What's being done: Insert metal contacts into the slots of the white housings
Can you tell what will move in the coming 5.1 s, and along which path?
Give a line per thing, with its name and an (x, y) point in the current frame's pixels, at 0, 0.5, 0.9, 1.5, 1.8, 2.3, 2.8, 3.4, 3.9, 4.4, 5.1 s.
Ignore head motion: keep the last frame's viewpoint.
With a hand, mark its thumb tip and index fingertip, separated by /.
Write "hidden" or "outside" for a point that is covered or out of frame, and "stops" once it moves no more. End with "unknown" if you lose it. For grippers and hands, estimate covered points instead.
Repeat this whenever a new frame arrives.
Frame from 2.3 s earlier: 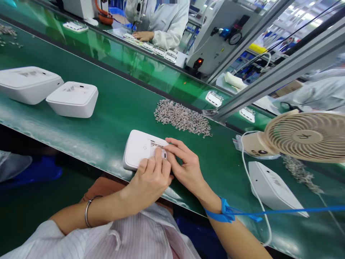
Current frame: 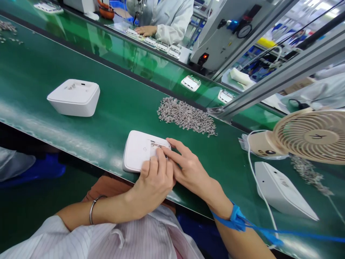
white plastic housing: (144, 153) (145, 153) (122, 129) (89, 115) (92, 115) stops
white plastic housing: (280, 191) (280, 191) (280, 191) (288, 190) (302, 197) (181, 162) (176, 168) (168, 155) stops
left hand: (170, 171)/(165, 156) (170, 170)/(164, 156) (134, 141)/(138, 133) (133, 131)/(131, 116) (143, 141)/(142, 126) (164, 170)/(159, 160) (170, 192)/(178, 177) (171, 174)/(172, 164) (180, 173)/(176, 159) (181, 174)/(177, 159) (182, 173)/(180, 157)
right hand: (169, 157)/(158, 150) (166, 145)/(168, 145) (242, 150)/(259, 149) (263, 184)/(282, 187) (276, 189)/(301, 199) (198, 171)/(206, 148) (209, 140)/(206, 138) (210, 132)/(207, 133) (188, 144)/(183, 144) (185, 148)/(181, 152) (184, 147)/(181, 151)

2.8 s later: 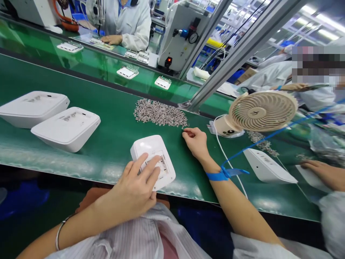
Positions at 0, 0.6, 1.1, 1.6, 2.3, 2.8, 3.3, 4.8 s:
white plastic housing: (153, 162) (143, 152) (145, 151) (143, 150) (145, 150) (145, 150) (146, 151) (41, 107)
white plastic housing: (268, 167) (268, 167) (268, 167) (268, 167) (268, 167) (268, 167) (268, 167) (256, 155)
left hand: (155, 186)/(160, 170) (153, 169)/(152, 160) (161, 167)/(157, 155) (162, 168)/(157, 155) (163, 166)/(159, 152) (163, 166)/(159, 153) (160, 167)/(160, 153) (127, 145)/(125, 125)
right hand: (184, 133)/(181, 131) (183, 125)/(181, 127) (163, 139)/(159, 140) (161, 144)/(158, 148) (161, 143)/(160, 146) (164, 147)/(157, 147) (162, 145)/(162, 146) (243, 153)/(255, 157)

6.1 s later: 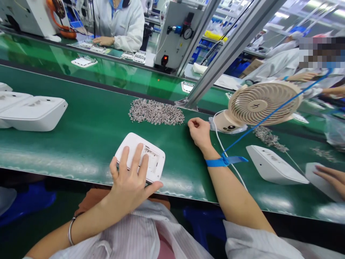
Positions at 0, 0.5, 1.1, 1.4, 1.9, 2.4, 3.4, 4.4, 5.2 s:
white plastic housing: (140, 158) (139, 149) (138, 149) (138, 149) (138, 149) (139, 149) (103, 151) (98, 143) (74, 121)
white plastic housing: (274, 166) (274, 166) (274, 166) (274, 166) (274, 166) (274, 166) (230, 151) (236, 152) (127, 156)
left hand: (163, 178)/(147, 155) (160, 166)/(146, 144) (160, 163)/(147, 146) (161, 164)/(150, 144) (161, 164)/(150, 144) (156, 164)/(148, 143) (104, 143)/(110, 133) (99, 127)/(98, 126) (142, 181)/(131, 170)
right hand: (190, 123)/(187, 123) (166, 131)/(166, 132) (155, 141)/(152, 145) (155, 141)/(153, 146) (159, 145)/(151, 147) (155, 141)/(155, 142) (219, 157)/(238, 154) (222, 167)/(245, 153) (159, 127)/(156, 128)

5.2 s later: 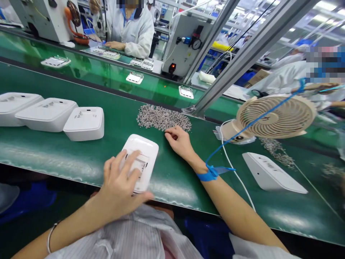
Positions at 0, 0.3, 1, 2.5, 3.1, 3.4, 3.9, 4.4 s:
white plastic housing: (138, 163) (148, 171) (142, 163) (136, 157) stops
left hand: (150, 188)/(139, 176) (144, 194)/(149, 173) (164, 180)/(160, 162) (163, 173)/(155, 159) (163, 171)/(155, 159) (166, 174)/(155, 164) (164, 173)/(155, 161) (162, 172)/(156, 160)
right hand: (167, 133)/(163, 134) (161, 128)/(158, 129) (165, 129)/(161, 132) (159, 154)/(152, 154) (156, 151)/(153, 154) (156, 150)/(153, 153) (158, 152)/(154, 153) (159, 157)/(150, 155)

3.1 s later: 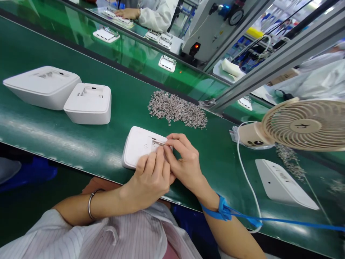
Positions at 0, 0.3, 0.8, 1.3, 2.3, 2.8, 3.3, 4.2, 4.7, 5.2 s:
white plastic housing: (144, 149) (144, 150) (144, 150) (144, 149) (133, 130) (98, 96) (73, 87) stops
white plastic housing: (282, 185) (282, 185) (282, 185) (282, 185) (282, 185) (279, 181) (296, 188) (152, 159) (158, 153) (158, 154)
left hand: (173, 169)/(166, 154) (176, 173)/(165, 160) (174, 171)/(164, 156) (172, 169)/(166, 155) (143, 150)/(144, 133) (111, 110)/(106, 99) (132, 138)/(133, 119) (172, 183)/(169, 159) (179, 175)/(170, 147) (179, 173)/(172, 149)
right hand: (168, 145)/(163, 148) (168, 144)/(163, 148) (170, 147)/(165, 147) (170, 153)/(160, 149) unknown

